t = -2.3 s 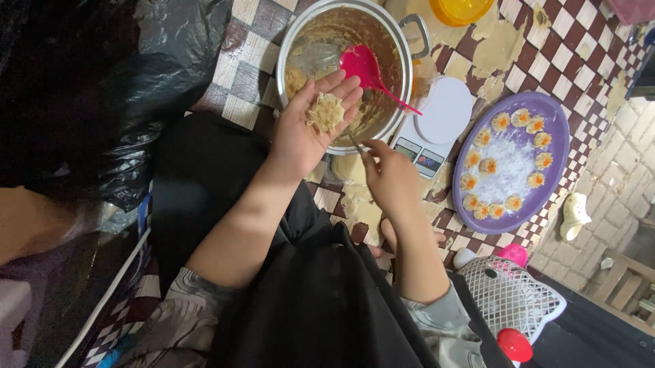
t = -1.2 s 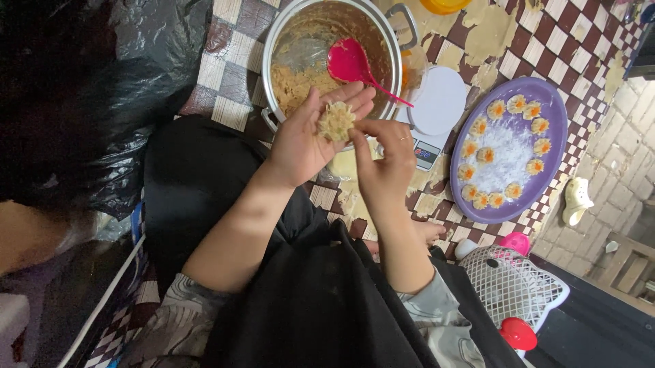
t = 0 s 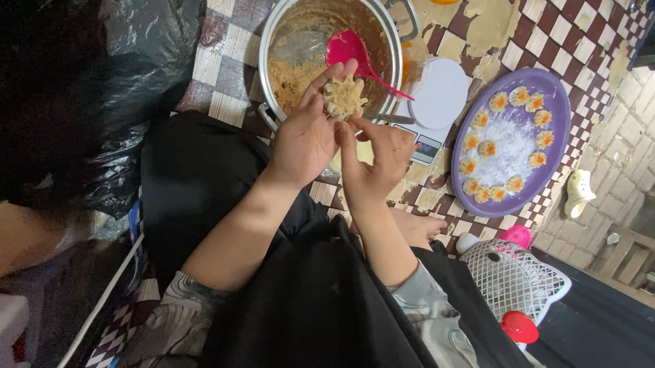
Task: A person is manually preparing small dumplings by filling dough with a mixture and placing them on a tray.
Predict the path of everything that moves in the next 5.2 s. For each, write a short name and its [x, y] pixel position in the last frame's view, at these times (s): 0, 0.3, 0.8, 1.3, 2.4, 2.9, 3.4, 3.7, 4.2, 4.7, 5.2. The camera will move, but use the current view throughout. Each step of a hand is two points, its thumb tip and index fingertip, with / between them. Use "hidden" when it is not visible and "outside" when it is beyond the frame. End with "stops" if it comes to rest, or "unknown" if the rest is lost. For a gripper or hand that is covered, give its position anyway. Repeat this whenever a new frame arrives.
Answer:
pleated dumpling: [344, 97] [346, 100] [340, 107] [325, 91] [318, 90] [325, 91] [331, 96] [333, 96] [330, 97] [334, 91] [336, 87]
left hand: [320, 96]/[341, 68] [323, 101]/[343, 68] [317, 95]/[344, 86] [312, 79]/[326, 60] [301, 80]/[319, 59] [304, 79]/[325, 60] [305, 81]/[333, 66] [305, 82]/[333, 68] [300, 79]/[329, 66] [307, 74]/[332, 64] [310, 75]/[337, 64]
right hand: [343, 121]/[352, 122] [356, 118]/[357, 120] [346, 122]/[349, 127] [458, 93]/[456, 84] [435, 57]/[430, 57] [452, 64]/[441, 55] [370, 113]/[344, 91] [356, 116]/[340, 97] [433, 82]/[434, 71] [398, 64]/[396, 62] [411, 57]/[409, 61]

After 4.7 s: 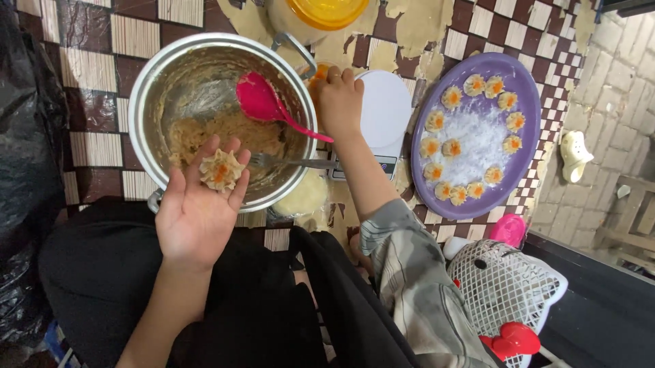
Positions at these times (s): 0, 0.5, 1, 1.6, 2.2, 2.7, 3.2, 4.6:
pleated dumpling: [220, 171] [214, 173] [240, 175] [235, 181] [235, 183] [233, 186] [232, 186] [221, 199]
left hand: [174, 169]/[214, 140] [172, 172]/[210, 145] [202, 167]/[234, 141] [191, 170]/[234, 144] [190, 172]/[237, 146] [189, 171]/[237, 149] [186, 170]/[235, 150] [210, 171]/[234, 165]
right hand: [324, 89]/[323, 87] [329, 86]/[329, 90] [262, 183]/[267, 178] [243, 191]/[232, 189] [250, 203]/[224, 198] [253, 206]/[232, 202] [249, 204]/[230, 202] [238, 206]/[235, 201]

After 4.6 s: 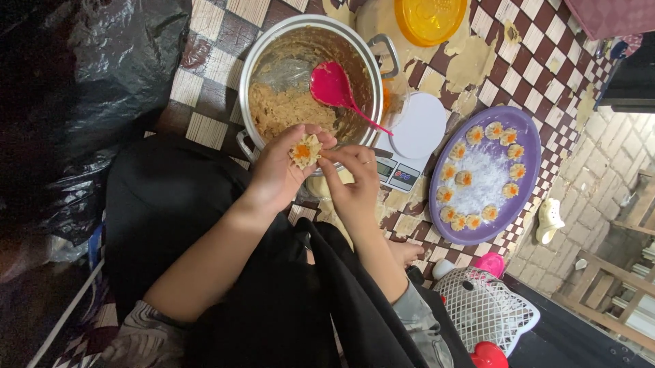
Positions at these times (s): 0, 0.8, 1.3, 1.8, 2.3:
pleated dumpling: [304, 151] [338, 155] [454, 165] [477, 202] [469, 200]
left hand: [301, 125]/[317, 128] [299, 129]/[345, 131] [273, 121]/[349, 122] [290, 126]/[330, 108] [296, 129]/[322, 107]
right hand: [320, 159]/[322, 153] [320, 166]/[343, 132] [437, 169]/[447, 153] [466, 205]/[476, 197] [467, 199]/[473, 190]

